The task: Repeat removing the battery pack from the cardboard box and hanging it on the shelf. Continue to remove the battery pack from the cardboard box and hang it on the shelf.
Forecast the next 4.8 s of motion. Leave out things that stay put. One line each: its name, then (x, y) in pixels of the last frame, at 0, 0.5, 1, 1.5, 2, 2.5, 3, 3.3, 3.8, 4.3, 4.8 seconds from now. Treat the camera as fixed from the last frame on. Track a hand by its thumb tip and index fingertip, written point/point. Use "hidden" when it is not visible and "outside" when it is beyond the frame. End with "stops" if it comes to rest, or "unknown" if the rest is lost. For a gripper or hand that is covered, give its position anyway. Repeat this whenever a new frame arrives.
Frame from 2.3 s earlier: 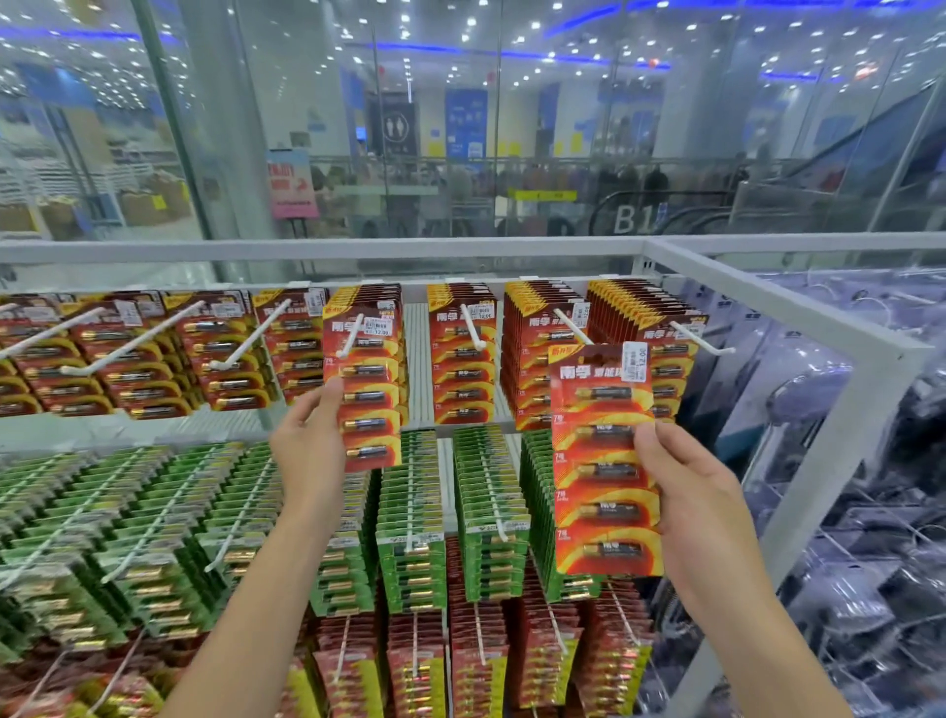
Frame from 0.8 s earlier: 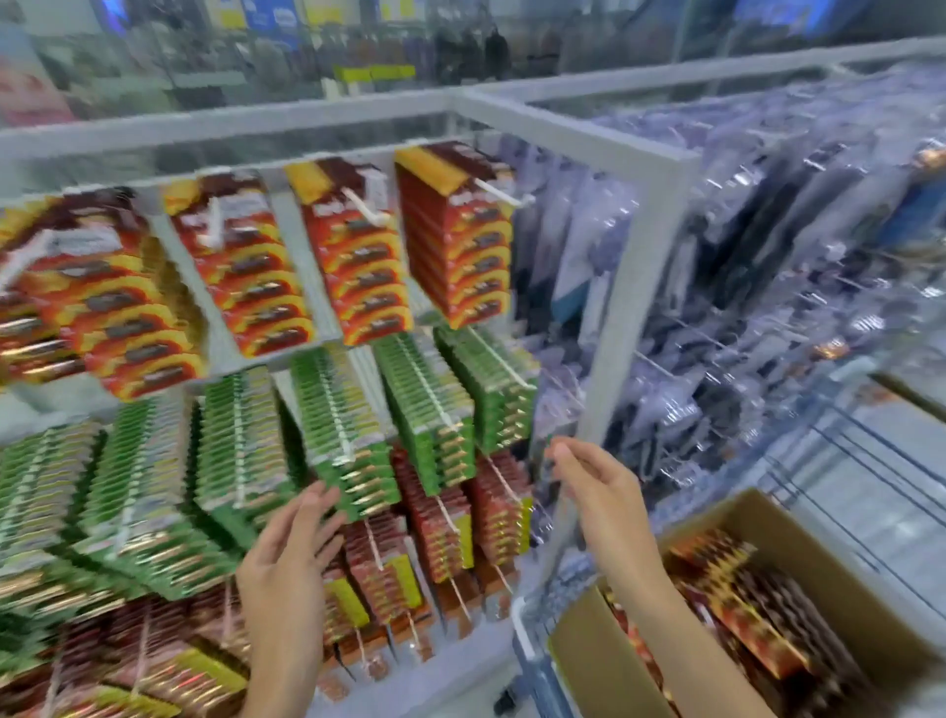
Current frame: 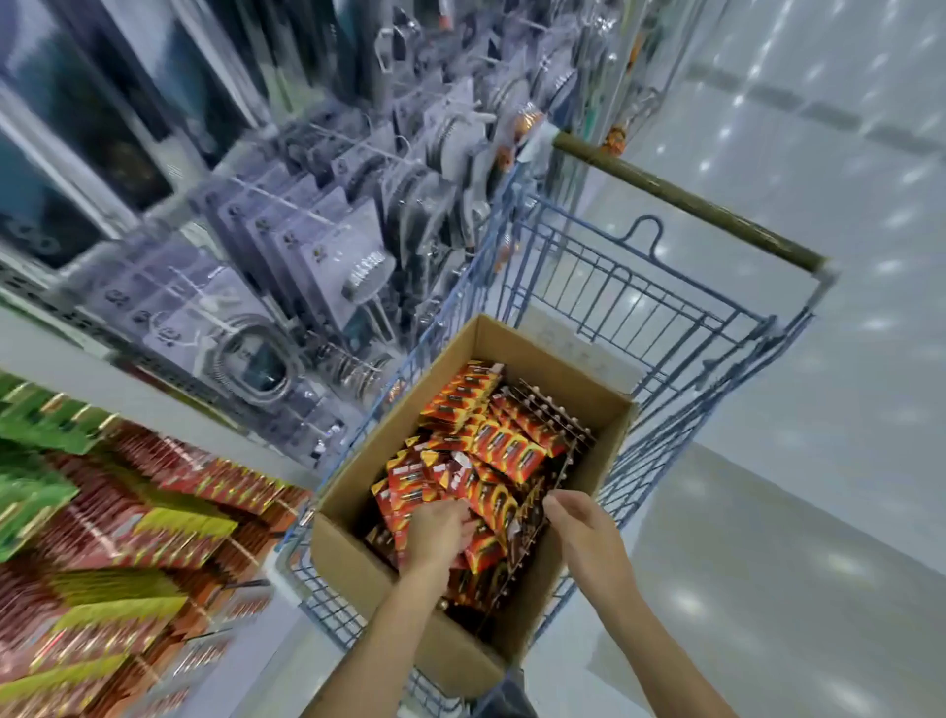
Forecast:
red and yellow battery pack: (476, 496) (480, 493) (425, 500) (356, 521) (246, 588) outside hidden hidden hidden hidden hidden
red and yellow battery pack: (503, 447) (503, 447) (499, 443) (496, 469) (406, 546) outside outside outside hidden hidden hidden
left hand: (465, 504)/(469, 512) (498, 504)/(483, 510) (411, 496)/(406, 480) (319, 520)/(330, 496) (177, 577)/(211, 540) outside unknown
right hand: (547, 493)/(545, 491) (558, 493)/(553, 491) (508, 433)/(533, 422) (468, 473)/(507, 447) (376, 558)/(401, 500) outside outside outside unknown

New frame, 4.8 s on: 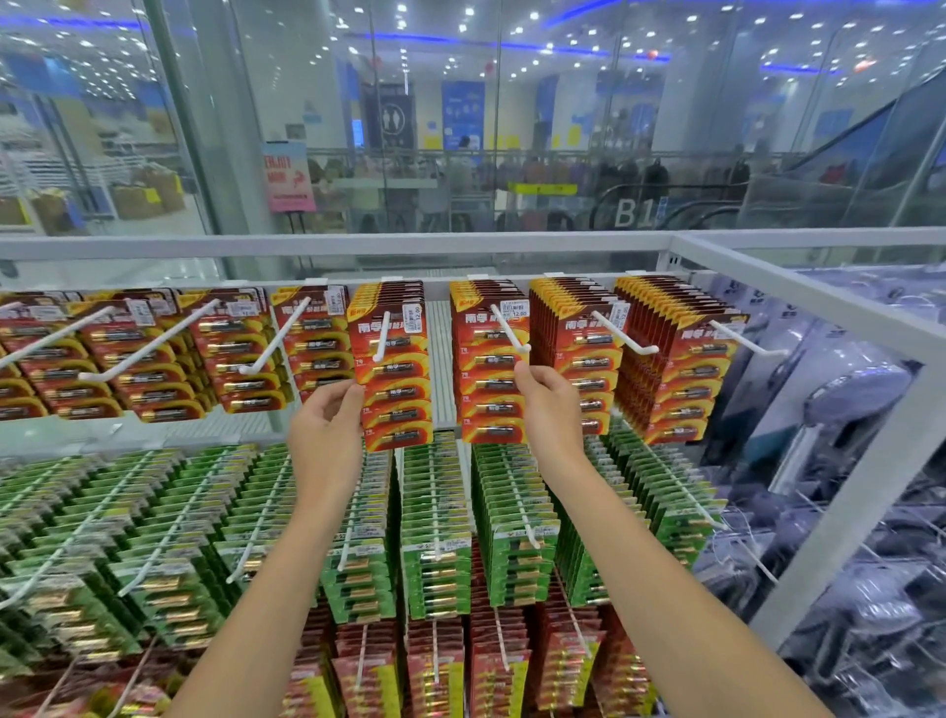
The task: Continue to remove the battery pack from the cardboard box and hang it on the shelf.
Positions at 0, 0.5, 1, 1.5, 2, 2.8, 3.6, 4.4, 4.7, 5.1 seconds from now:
red and yellow battery pack: (393, 378) (401, 353) (401, 353) (401, 353) (401, 353) (401, 353) (401, 353) (401, 353) (401, 353) hidden
red and yellow battery pack: hidden hidden outside outside outside outside (589, 646) (384, 454) (385, 466) (393, 405)
red and yellow battery pack: hidden hidden hidden hidden hidden outside (754, 687) (577, 563) (594, 571) (611, 520)
left hand: (357, 383)/(364, 379) (454, 536)/(468, 531) outside outside outside outside (553, 616)/(563, 609) (345, 439)/(372, 429) (349, 445)/(373, 434) (371, 384)/(392, 385)
right hand: (521, 360)/(507, 372) (676, 560)/(659, 549) outside outside outside outside (766, 657)/(752, 641) (594, 523)/(567, 523) (610, 529)/(582, 526) (645, 474)/(615, 476)

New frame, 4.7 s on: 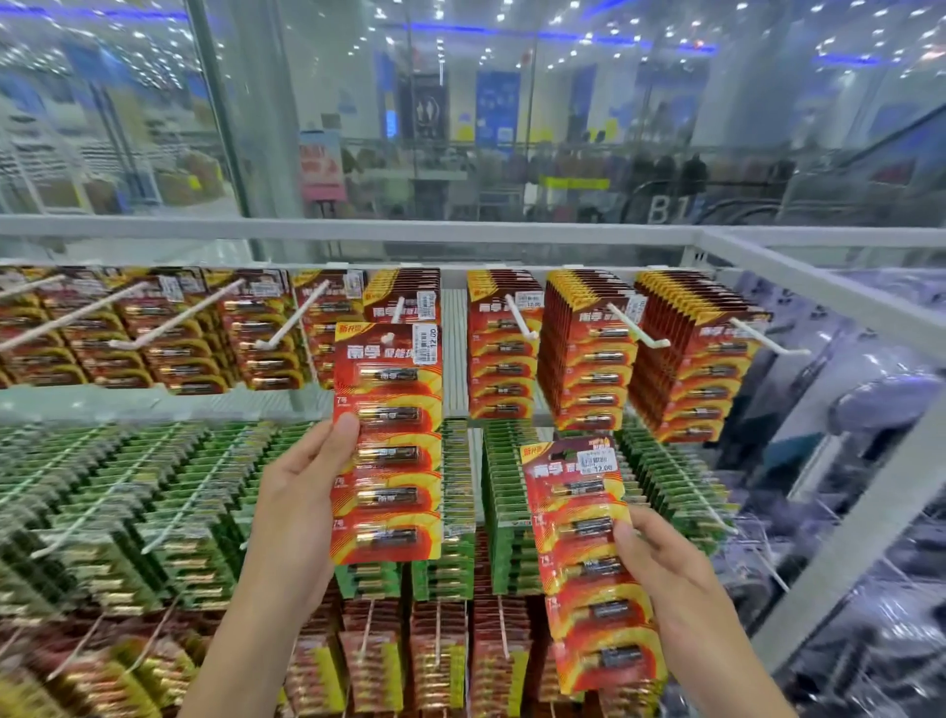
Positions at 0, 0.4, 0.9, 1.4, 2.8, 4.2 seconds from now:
red and yellow battery pack: (387, 443) (402, 387) (411, 370) (409, 369) hidden hidden
red and yellow battery pack: (593, 563) (611, 512) (665, 443) (613, 384) hidden hidden
left hand: (355, 422)/(380, 414) (382, 366)/(403, 368) (386, 363)/(400, 369) (377, 365)/(390, 367) outside outside
right hand: (611, 522)/(584, 517) (648, 468)/(618, 468) (700, 408)/(669, 406) (638, 354)/(612, 363) outside outside

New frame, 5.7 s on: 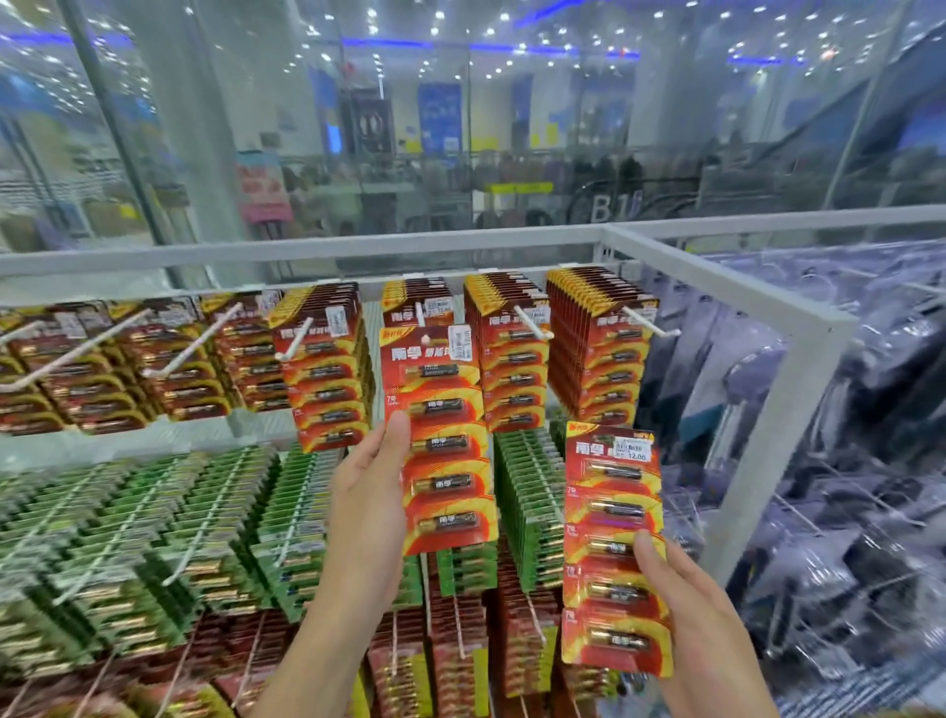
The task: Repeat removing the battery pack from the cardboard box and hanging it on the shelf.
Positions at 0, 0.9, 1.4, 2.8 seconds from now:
red and yellow battery pack: (438, 440) (419, 377) (418, 377) hidden
red and yellow battery pack: (615, 548) (678, 431) (623, 379) hidden
left hand: (405, 411)/(426, 402) (401, 360)/(419, 363) (400, 367)/(419, 368) outside
right hand: (628, 535)/(603, 522) (715, 410)/(679, 414) (650, 362)/(628, 375) outside

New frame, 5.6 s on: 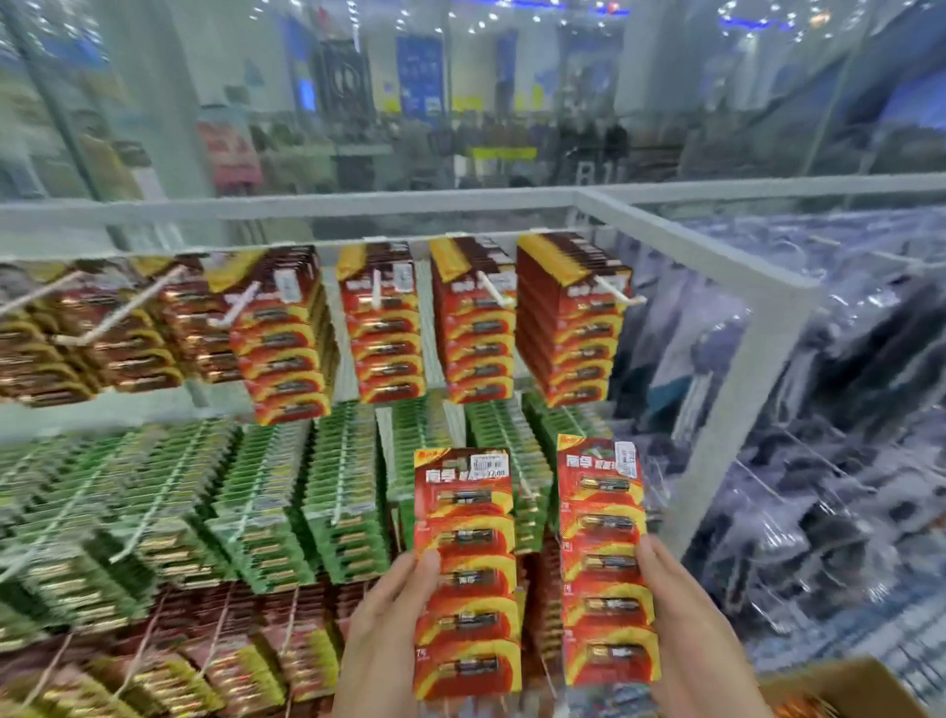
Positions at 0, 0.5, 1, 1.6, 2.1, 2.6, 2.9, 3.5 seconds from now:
red and yellow battery pack: hidden hidden hidden (382, 348) (379, 346) (383, 323) stops
red and yellow battery pack: hidden hidden hidden (635, 392) (591, 351) (588, 343) stops

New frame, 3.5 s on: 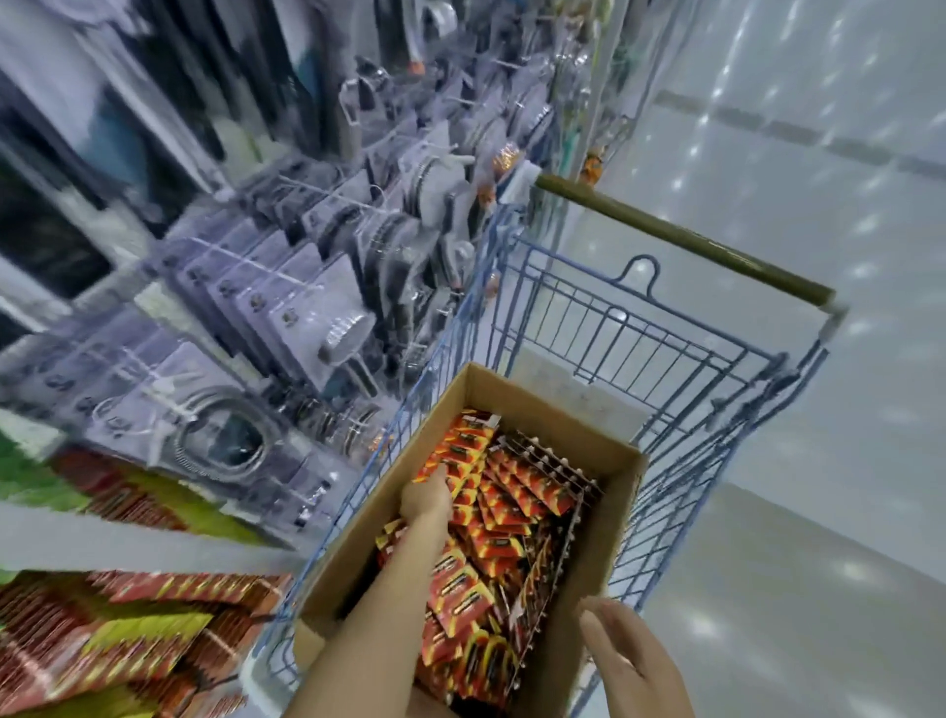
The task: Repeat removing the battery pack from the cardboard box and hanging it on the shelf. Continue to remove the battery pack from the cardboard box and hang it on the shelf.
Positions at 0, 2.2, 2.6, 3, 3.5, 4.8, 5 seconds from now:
right hand: (575, 613)/(571, 614) outside unknown

